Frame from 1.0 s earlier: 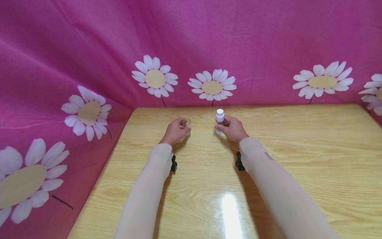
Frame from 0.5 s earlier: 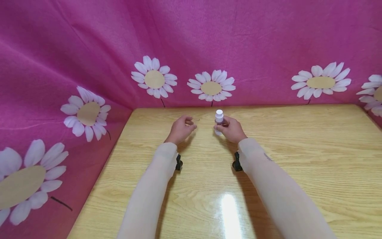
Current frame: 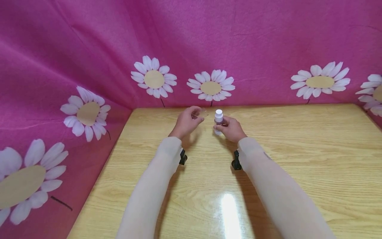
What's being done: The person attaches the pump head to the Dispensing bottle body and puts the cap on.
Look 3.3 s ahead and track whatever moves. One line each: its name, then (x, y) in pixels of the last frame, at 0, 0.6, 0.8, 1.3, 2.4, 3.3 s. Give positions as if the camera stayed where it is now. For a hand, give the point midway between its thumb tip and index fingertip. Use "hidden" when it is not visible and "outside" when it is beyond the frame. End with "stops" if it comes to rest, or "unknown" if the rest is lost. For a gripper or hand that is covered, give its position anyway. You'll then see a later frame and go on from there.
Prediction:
clear plastic cap: (202, 114) (208, 107) (211, 106) (215, 105) (218, 112) (219, 113)
left hand: (205, 114) (210, 107) (213, 106) (218, 104) (223, 112) (222, 113)

